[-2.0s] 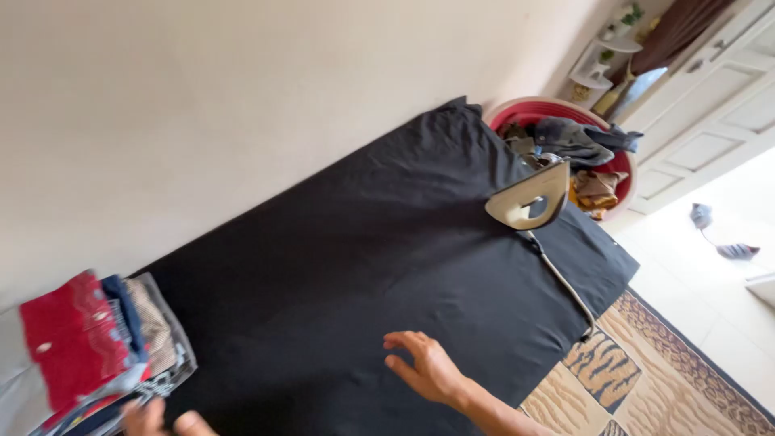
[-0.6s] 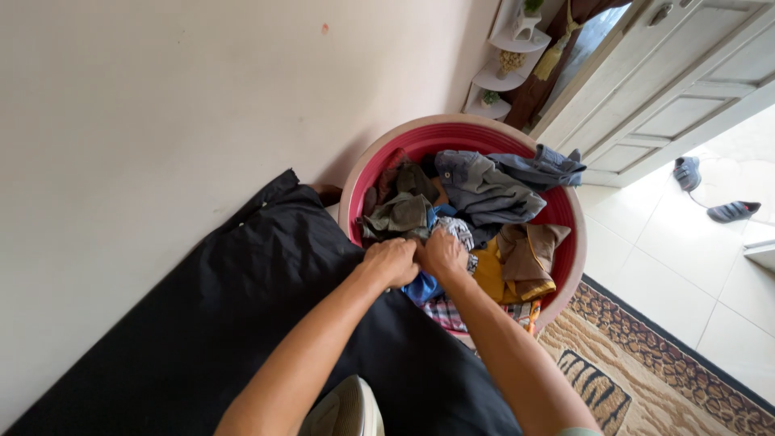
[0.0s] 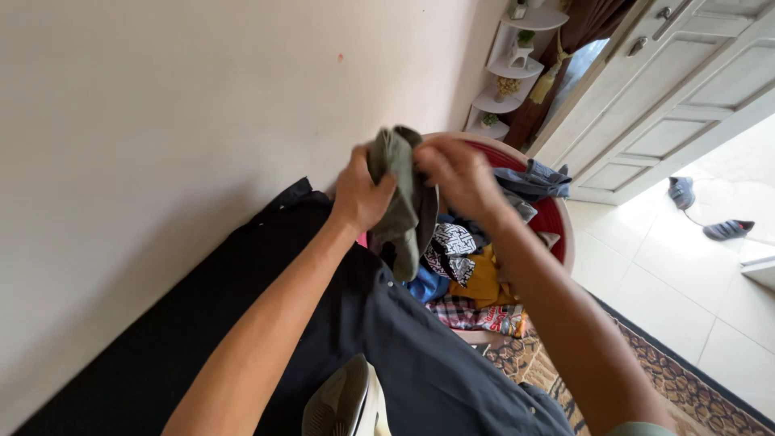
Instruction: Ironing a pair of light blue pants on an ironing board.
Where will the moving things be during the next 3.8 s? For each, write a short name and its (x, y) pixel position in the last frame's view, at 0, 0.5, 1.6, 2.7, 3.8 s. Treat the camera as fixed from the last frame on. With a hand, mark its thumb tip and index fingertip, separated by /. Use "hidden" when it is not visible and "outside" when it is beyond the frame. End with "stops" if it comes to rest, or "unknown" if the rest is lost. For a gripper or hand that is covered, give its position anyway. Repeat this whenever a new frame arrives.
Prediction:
light blue pants: (523, 185) (523, 185) (380, 199) outside outside
olive green garment: (400, 200) (406, 238) (406, 284) stops
left hand: (395, 178)/(378, 152) (410, 255)/(405, 228) (268, 174)/(296, 161) unknown
right hand: (423, 155)/(417, 151) (532, 201)/(535, 191) (512, 214)/(507, 217) (464, 227)/(413, 180) outside

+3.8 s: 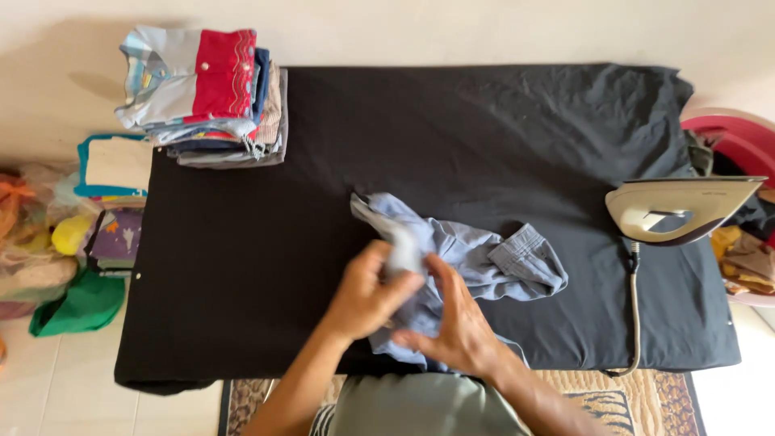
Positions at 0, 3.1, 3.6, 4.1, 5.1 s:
light blue pants: (451, 260) (668, 122) (722, 121) outside (390, 192)
left hand: (408, 271)/(400, 256) outside unknown

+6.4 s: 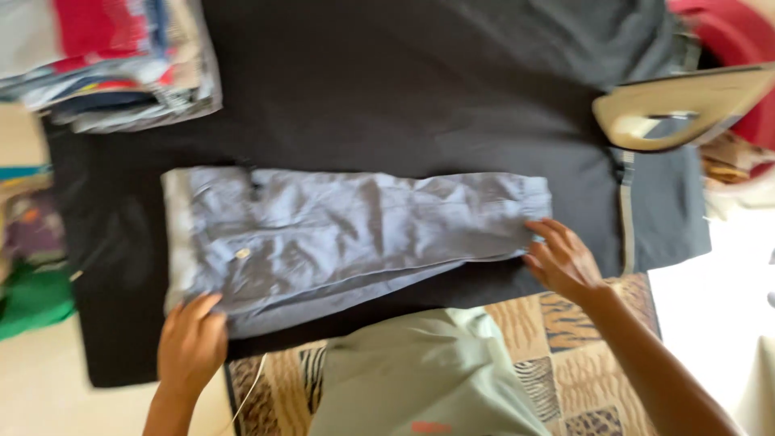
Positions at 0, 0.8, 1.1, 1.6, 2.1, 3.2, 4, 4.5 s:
light blue pants: (357, 236) (377, 239) (368, 235) (397, 239) (402, 232) (400, 183) (388, 223) (393, 205)
left hand: (221, 322)/(218, 314) (231, 332)/(222, 324) (195, 326)/(184, 327) (211, 216)/(196, 197) (231, 237)/(226, 227) (203, 266)/(203, 266) (225, 231)/(207, 239) (291, 259)/(276, 246)
right hand: (528, 254)/(535, 245) (544, 248)/(550, 242) (570, 228)/(583, 224) (585, 192)/(587, 185) (568, 187)/(568, 179) (607, 204)/(612, 200) (559, 184)/(574, 190) (555, 214)/(564, 190)

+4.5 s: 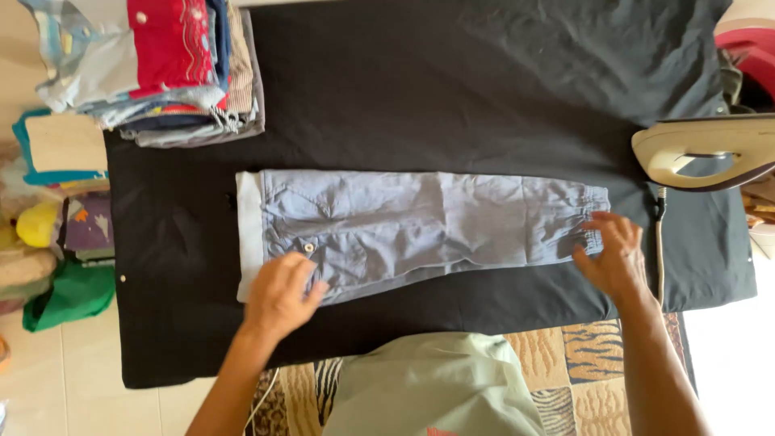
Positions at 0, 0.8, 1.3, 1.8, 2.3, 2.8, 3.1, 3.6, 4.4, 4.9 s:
light blue pants: (418, 228) (434, 229) (423, 232) (424, 236) (422, 232) (422, 230) (413, 235) (415, 246) (405, 237) (404, 244)
left hand: (315, 275)/(303, 262) (309, 292)/(302, 290) (315, 296)/(305, 294) (272, 195)/(266, 187) (305, 247)/(283, 224) (330, 304)/(325, 302) (328, 303)/(319, 293) (248, 198)/(234, 216) (354, 309)/(343, 292) (358, 319)/(352, 317)
right hand: (580, 246)/(591, 223) (612, 238)/(610, 234) (591, 220)/(619, 209) (608, 186)/(614, 194) (589, 203)/(609, 212) (617, 194)/(632, 209) (598, 194)/(613, 205) (574, 191)/(601, 201) (556, 215)/(592, 196) (551, 213)/(587, 189)

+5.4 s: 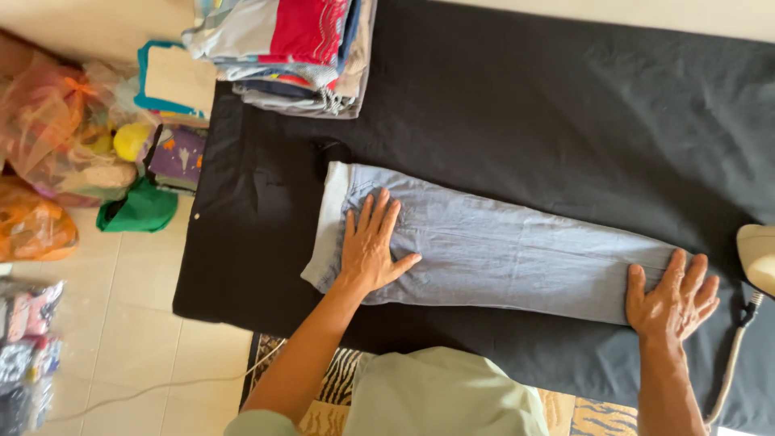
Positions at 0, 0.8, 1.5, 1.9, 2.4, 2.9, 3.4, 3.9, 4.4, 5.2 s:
light blue pants: (484, 254) (484, 254) (484, 254) (501, 257) (486, 249) (450, 244) stops
cream and purple clothes iron: (758, 257) (758, 257) (758, 257) (758, 257) (758, 257) outside (681, 298) (674, 313) (709, 370) (678, 269)
left hand: (416, 256)/(393, 200) (477, 265)/(474, 206) (522, 284)/(531, 229) (523, 284)/(531, 229) (520, 277)/(530, 223) (655, 307)/(674, 262) (636, 279)/(646, 232) stops
right hand: (633, 269)/(680, 253) (760, 311)/outside (640, 259)/(694, 262) (672, 246)/(699, 267) (700, 260)/(718, 282) outside (724, 292)/(747, 309) (708, 290)/(732, 306) (743, 349)/(755, 367) (716, 260)/(742, 276)

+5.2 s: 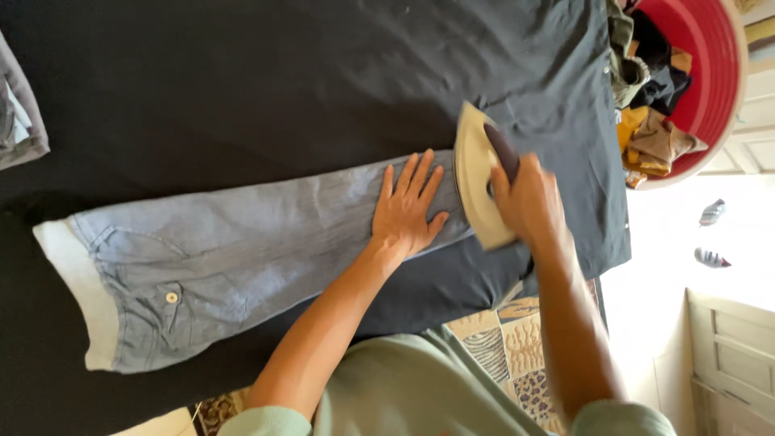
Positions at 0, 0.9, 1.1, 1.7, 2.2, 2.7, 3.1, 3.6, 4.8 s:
cream and purple clothes iron: (487, 177) (482, 160) (492, 206) (502, 233) (443, 204) (447, 215) (439, 194) (436, 206) (405, 190)
left hand: (446, 213)/(438, 165) (445, 213)/(437, 166) (446, 214)/(438, 165) (447, 215)/(437, 165) (338, 209)/(314, 161) (337, 208)/(313, 163) (334, 209)/(309, 163) (331, 209)/(306, 164) (185, 238)/(129, 201)
right hand: (496, 174)/(520, 179) (491, 154)/(513, 157) (499, 195)/(520, 196) (506, 217)/(526, 226) (456, 203)/(464, 200) (458, 199)/(475, 207) (445, 185)/(461, 191) (445, 188)/(449, 208) (404, 185)/(411, 206)

